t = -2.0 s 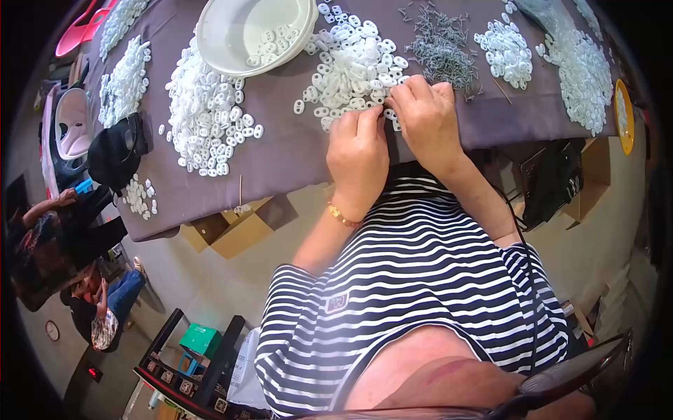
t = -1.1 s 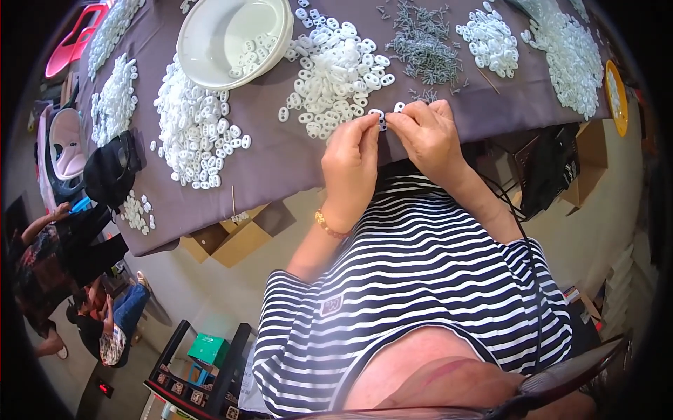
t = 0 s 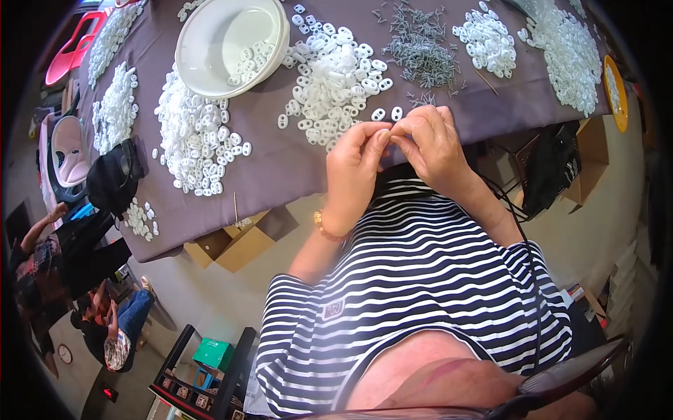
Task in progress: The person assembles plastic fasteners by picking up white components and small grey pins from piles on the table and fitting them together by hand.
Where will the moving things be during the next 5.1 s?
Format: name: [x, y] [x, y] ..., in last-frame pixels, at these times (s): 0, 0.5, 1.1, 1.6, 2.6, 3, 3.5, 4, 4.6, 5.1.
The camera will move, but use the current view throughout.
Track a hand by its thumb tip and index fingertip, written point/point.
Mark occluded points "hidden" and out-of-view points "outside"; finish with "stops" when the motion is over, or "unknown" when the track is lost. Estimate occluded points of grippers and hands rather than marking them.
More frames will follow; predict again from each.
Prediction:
left hand: [383, 134]/[380, 125] [383, 132]/[379, 125] [412, 140]/[414, 133] [412, 137]/[410, 130] [403, 134]/[401, 128] [404, 135]/[398, 130] [404, 135]/[398, 129] [397, 128]/[399, 127] [393, 128]/[395, 114] [393, 131]/[395, 117]
right hand: [396, 138]/[399, 131] [420, 122]/[423, 119] [433, 103]/[433, 93] [431, 146]/[434, 134] [447, 113]/[451, 108] [430, 140]/[435, 136] [446, 95]/[454, 94] [439, 94]/[438, 88] [413, 122]/[407, 107] [409, 125]/[408, 101]

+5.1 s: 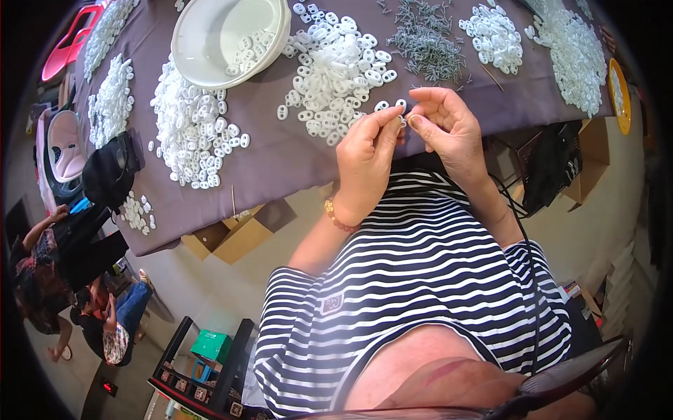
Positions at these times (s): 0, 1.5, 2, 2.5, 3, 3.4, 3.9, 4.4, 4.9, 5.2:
white plastic fastener base: [402, 122] [405, 125] [404, 125] [398, 125] [381, 119] [383, 121] [388, 124] [392, 124] [391, 124] [387, 123]
white oval fastener cap: [401, 104] [401, 104] [401, 104] [401, 104] [405, 108] [408, 111] [416, 112] [417, 118] [409, 109] [401, 104]
small grey pin: [406, 118] [406, 122] [402, 122] [398, 122] [379, 116] [384, 116] [389, 116] [393, 116] [392, 116] [387, 116]
left hand: [396, 124]/[398, 110] [397, 127]/[401, 114] [397, 129]/[398, 116] [391, 127]/[392, 114] [372, 120]/[372, 107] [375, 118]/[375, 106] [379, 121]/[381, 109] [383, 122]/[386, 109] [380, 123]/[383, 108] [376, 124]/[376, 109]
right hand: [413, 118]/[412, 94] [413, 120]/[412, 120] [409, 119]/[408, 121] [409, 117]/[404, 116] [404, 117]/[407, 105] [415, 110]/[397, 105] [421, 108]/[404, 103] [419, 110]/[410, 108] [413, 109]/[398, 94] [408, 108]/[397, 97]

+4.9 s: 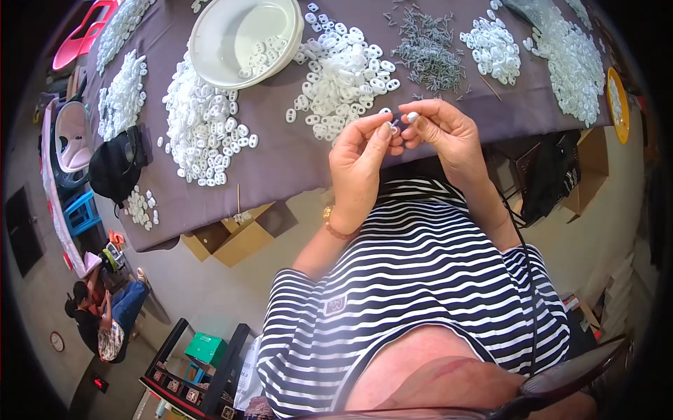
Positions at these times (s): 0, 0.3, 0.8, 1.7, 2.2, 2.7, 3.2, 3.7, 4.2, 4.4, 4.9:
white oval fastener cap: [412, 117] [404, 112] [398, 114] [402, 112] [400, 113] [399, 123] [402, 118] [400, 122] [401, 123] [401, 127] [404, 122]
left hand: [384, 129]/[387, 116] [381, 129]/[381, 116] [381, 133]/[381, 117] [389, 129]/[388, 121] [390, 129]/[388, 121] [389, 140]/[388, 130] [392, 131]/[392, 122] [391, 134]/[390, 126] [395, 132]/[394, 122] [394, 133]/[395, 121] [391, 130]/[399, 117]
right hand: [416, 117]/[402, 103] [411, 116]/[401, 106] [405, 117]/[396, 107] [412, 113]/[399, 102] [408, 113]/[399, 108] [407, 125]/[401, 116] [409, 118]/[403, 107] [406, 123]/[400, 116] [409, 124]/[401, 115] [410, 127]/[403, 119] [406, 136]/[404, 112]

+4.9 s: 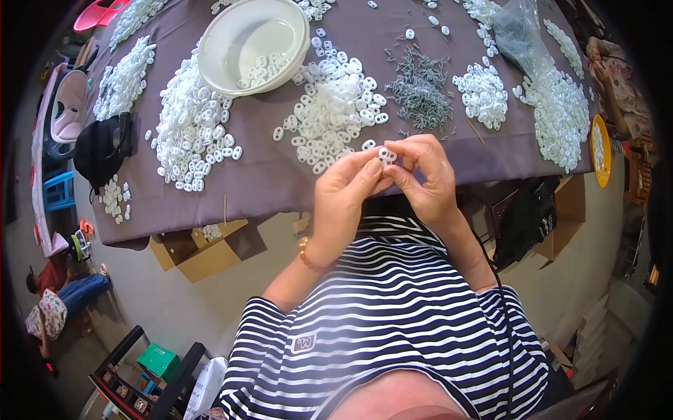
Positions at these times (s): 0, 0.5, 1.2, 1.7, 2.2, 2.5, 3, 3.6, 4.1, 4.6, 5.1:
white oval fastener cap: [387, 155] [383, 158] [379, 165] [376, 166] [376, 160] hidden hidden hidden hidden hidden hidden
left hand: [373, 161]/[382, 150] [373, 168]/[376, 150] [375, 170]/[374, 154] [369, 169]/[370, 152] [370, 165]/[372, 154] [253, 83]/[244, 73] [350, 159]/[350, 151] [345, 150]/[342, 147] [373, 149]/[378, 133] [361, 144]/[359, 135] [368, 158]/[369, 147]
right hand: [387, 170]/[389, 145] [388, 172]/[390, 146] [386, 174]/[387, 154] [381, 177]/[384, 157] [381, 173]/[384, 151] [382, 168]/[377, 147] [382, 153]/[379, 141] [412, 147]/[414, 136] [409, 149]/[405, 135] [419, 140]/[421, 137] [403, 142]/[404, 131]

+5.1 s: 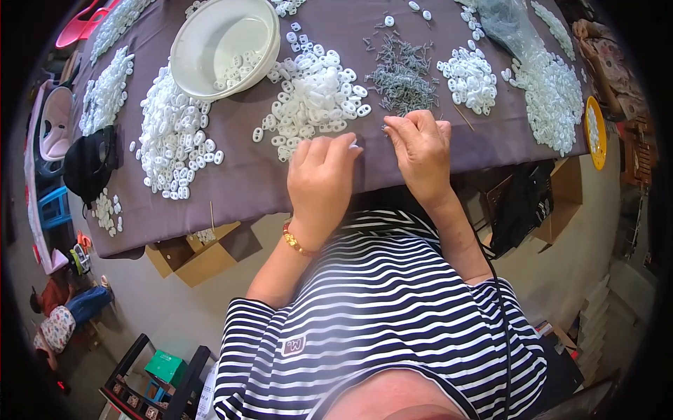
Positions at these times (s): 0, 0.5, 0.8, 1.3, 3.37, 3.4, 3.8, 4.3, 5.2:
white plastic fastener base: hidden hidden hidden hidden [373, 160] [374, 161] [373, 164] [366, 168] [336, 162]
small grey pin: hidden hidden hidden hidden hidden hidden [372, 160] [370, 165] [338, 159]
left hand: [352, 151]/[351, 140] [350, 144]/[350, 133] [325, 142]/[330, 126] [323, 145]/[317, 137] [369, 167]/[363, 161] [371, 168]/[365, 162] [367, 166]/[363, 160] [359, 170]/[356, 162] [328, 163]/[327, 156]
right hand: [388, 132]/[387, 120] [393, 128]/[396, 124] [396, 132]/[398, 129] [390, 141]/[391, 137] [379, 160]/[378, 146] [379, 161]/[377, 146] [381, 163]/[381, 159] [376, 165]/[375, 164] [361, 149]/[359, 137]

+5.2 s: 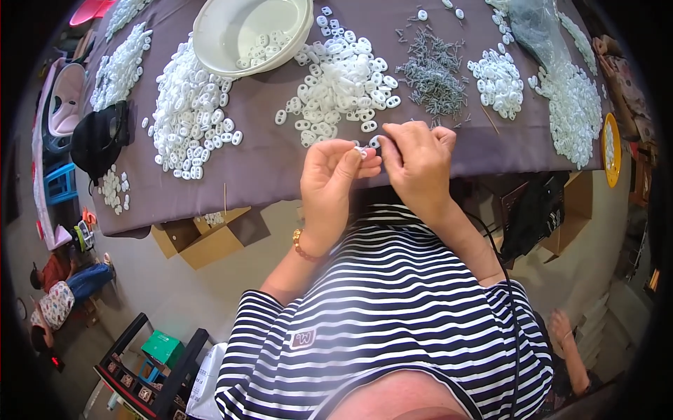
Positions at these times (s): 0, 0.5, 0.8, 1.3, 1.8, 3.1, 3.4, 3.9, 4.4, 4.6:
white plastic fastener base: [361, 152] [352, 148] [352, 148] [377, 153] [384, 153] [348, 140] [336, 148] [344, 155] [372, 160] [373, 156]
white oval fastener cap: [369, 126] [369, 126] [367, 127] [396, 136] [395, 140] [398, 132] [395, 125] stops
left hand: [352, 153]/[351, 145] [344, 148]/[341, 141] [343, 148]/[340, 141] [368, 152]/[370, 143] [379, 152]/[376, 146] [341, 138]/[341, 131] [331, 146]/[330, 138] [332, 150]/[334, 141] [368, 157]/[372, 148] [365, 155]/[367, 146]
right hand: [385, 141]/[385, 129] [383, 142]/[384, 133] [371, 132]/[374, 125] [401, 137]/[392, 131] [402, 138]/[392, 136] [402, 138]/[403, 125] [377, 153]/[374, 144] [369, 156]/[369, 149] [389, 156]/[394, 147] [389, 158]/[391, 150]

